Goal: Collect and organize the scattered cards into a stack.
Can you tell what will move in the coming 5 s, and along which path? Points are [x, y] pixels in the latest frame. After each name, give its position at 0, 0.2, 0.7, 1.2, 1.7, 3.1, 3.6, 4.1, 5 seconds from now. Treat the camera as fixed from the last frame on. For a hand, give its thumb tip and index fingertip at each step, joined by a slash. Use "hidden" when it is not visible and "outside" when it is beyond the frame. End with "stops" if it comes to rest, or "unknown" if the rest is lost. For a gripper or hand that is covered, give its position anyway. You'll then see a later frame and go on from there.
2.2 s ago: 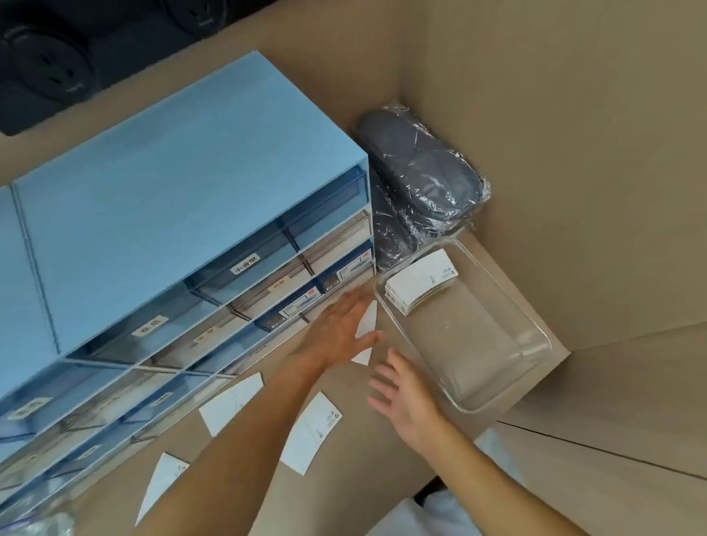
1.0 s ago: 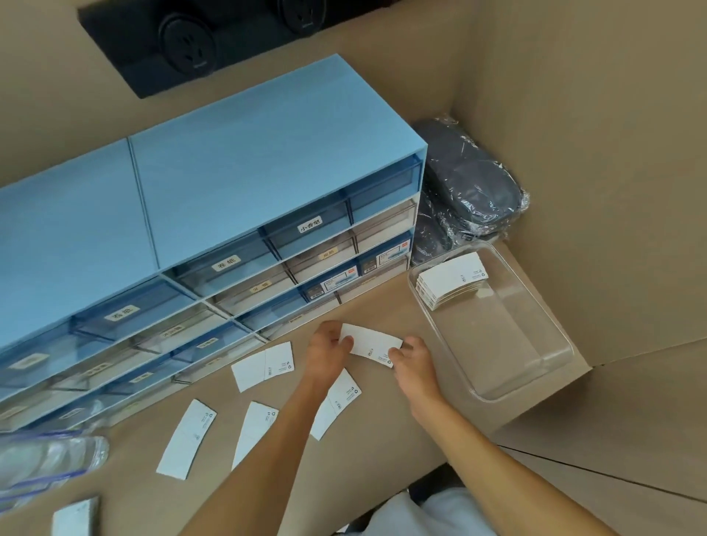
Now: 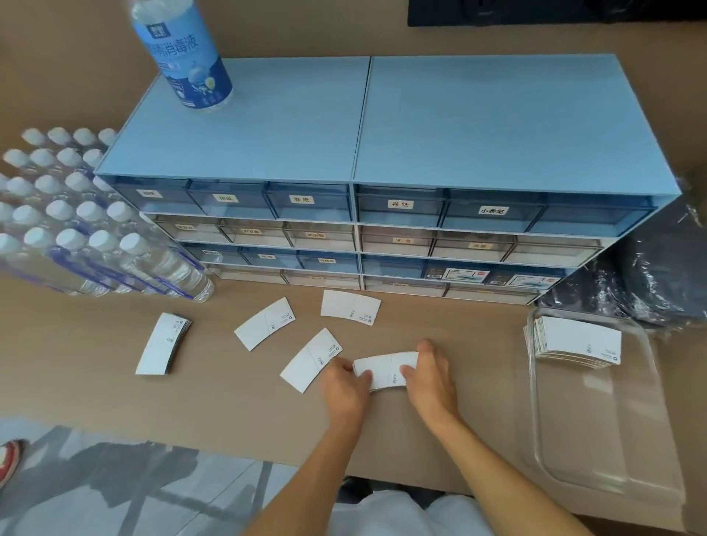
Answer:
white card stack: [386, 369] [385, 370] [385, 370] [326, 370] [309, 369] [346, 310] [335, 314] [266, 324] [276, 329]
left hand: [366, 374]/[356, 371] [369, 375]/[354, 371] [368, 373]/[352, 367] [304, 373]/[291, 377] [290, 381]/[277, 395] [327, 304]/[317, 302] [316, 314]/[306, 313] [250, 328]/[246, 340] [255, 333]/[249, 330]
right hand: [406, 367]/[418, 351] [407, 371]/[419, 348] [410, 373]/[417, 359] [348, 357]/[355, 352] [328, 350]/[334, 339] [357, 309]/[370, 314] [347, 315]/[364, 308] [281, 314]/[292, 314] [290, 319]/[291, 315]

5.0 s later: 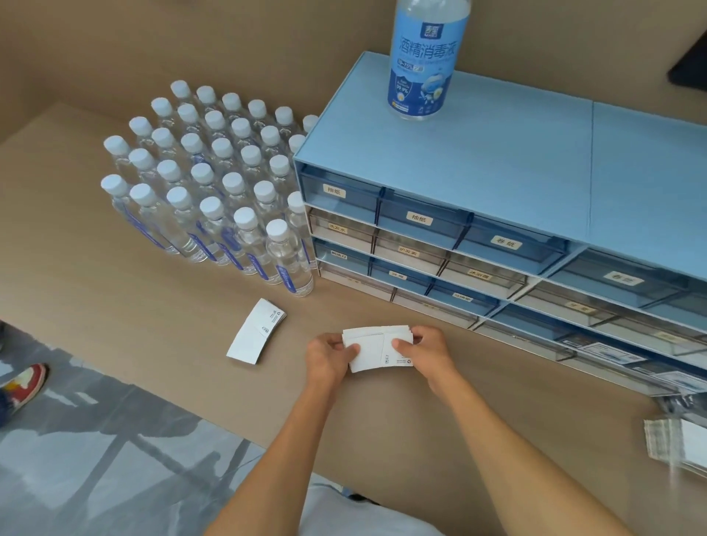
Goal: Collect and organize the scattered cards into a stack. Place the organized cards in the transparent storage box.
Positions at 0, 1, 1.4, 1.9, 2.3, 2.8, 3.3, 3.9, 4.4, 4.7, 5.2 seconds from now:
white card stack: [378, 348] [466, 412] [466, 411] [467, 414] [465, 414] [448, 406] [383, 405] [296, 354] [253, 333] [253, 333] [270, 338]
left hand: [356, 347]/[348, 341] [441, 386]/[439, 393] [437, 386]/[453, 393] [439, 388]/[460, 402] [438, 389]/[446, 389] [442, 409]/[443, 398] [366, 408]/[353, 403] [282, 366]/[270, 375] [240, 347]/[235, 361] [242, 345]/[241, 358] [255, 346]/[252, 351]
right hand: [394, 342]/[397, 338] [500, 410]/[487, 420] [504, 418]/[490, 416] [505, 419]/[491, 417] [504, 419]/[491, 415] [488, 403]/[470, 406] [409, 398]/[405, 391] [313, 342]/[315, 334] [265, 317]/[269, 313] [265, 317]/[272, 309] [285, 333]/[285, 322]

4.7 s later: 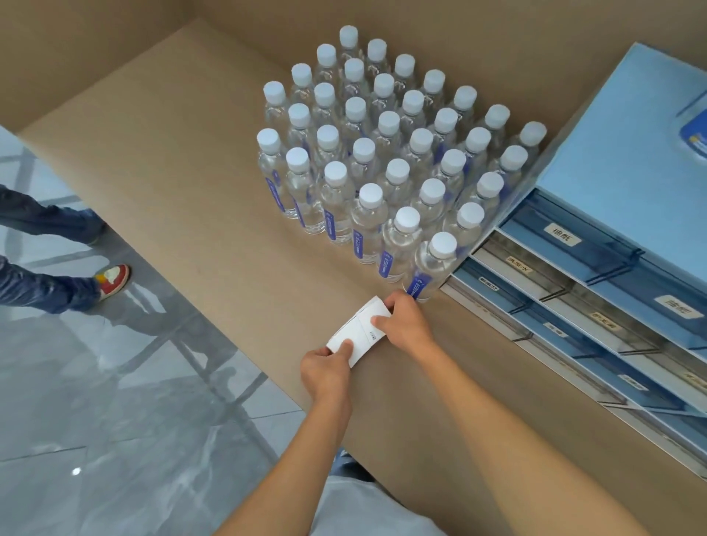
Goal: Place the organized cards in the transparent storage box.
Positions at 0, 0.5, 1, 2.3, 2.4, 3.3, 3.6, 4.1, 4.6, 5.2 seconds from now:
white card stack: [359, 330] [378, 344] [544, 451] [606, 516] [607, 515] [620, 520] stops
left hand: [348, 341]/[341, 353] [362, 348]/[358, 353] [527, 450]/[518, 435] [590, 524]/[584, 472] [596, 528]/[589, 473] [596, 489]/[605, 488] [596, 484]/[593, 488] [600, 484]/[603, 495] [596, 478]/[597, 495] outside/[611, 501]
right hand: [375, 318]/[383, 310] [395, 343]/[395, 330] [566, 476]/[584, 455] outside/[648, 516] outside/[642, 513] [664, 535]/[644, 522] [664, 533]/[639, 513] [660, 531]/[633, 503] [668, 533]/[645, 512] [672, 535]/[648, 530]

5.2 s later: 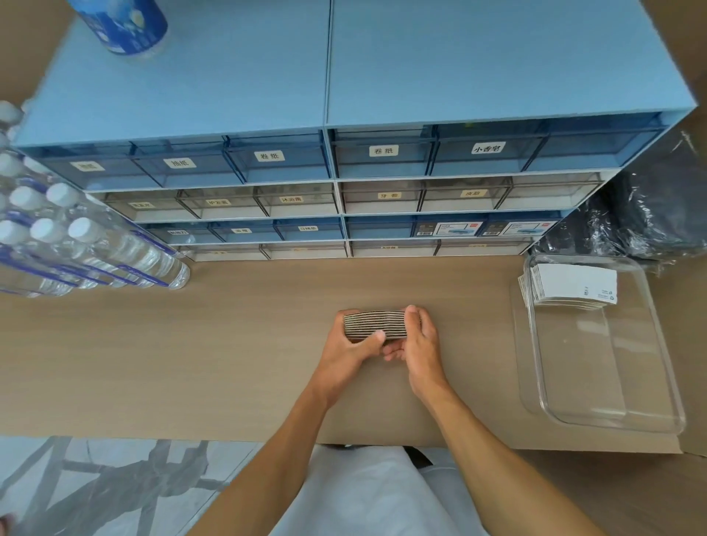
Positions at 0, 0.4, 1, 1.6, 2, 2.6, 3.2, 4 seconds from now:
white card stack: [374, 325] [383, 309] [362, 311] [456, 326] [577, 345] [582, 328] [578, 318] [571, 320]
left hand: [382, 331]/[367, 317] [386, 328]/[374, 305] [355, 313]/[353, 304] [445, 332]/[439, 321] [572, 354]/[556, 342] [596, 328]/[583, 334] [580, 317]/[588, 329] [584, 315]/[575, 328]
right hand: [408, 308]/[395, 317] [417, 289]/[402, 297] [381, 309]/[373, 301] [481, 332]/[475, 324] [600, 357]/[583, 346] [591, 332]/[571, 333] [583, 320]/[574, 335] [583, 319]/[571, 334]

